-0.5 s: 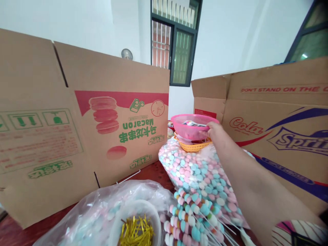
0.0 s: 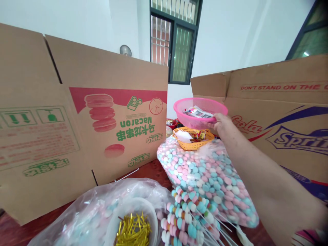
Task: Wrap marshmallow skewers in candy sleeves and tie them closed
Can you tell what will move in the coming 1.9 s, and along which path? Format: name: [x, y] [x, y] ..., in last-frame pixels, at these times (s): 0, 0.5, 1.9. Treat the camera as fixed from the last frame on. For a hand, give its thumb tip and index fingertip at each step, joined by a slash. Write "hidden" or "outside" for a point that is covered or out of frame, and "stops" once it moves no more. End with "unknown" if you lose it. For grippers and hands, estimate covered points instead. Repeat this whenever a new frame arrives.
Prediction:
pink plastic basket: [200, 113] [196, 133] [199, 154]
right hand: [212, 116]/[214, 113] [215, 134]/[214, 130] outside

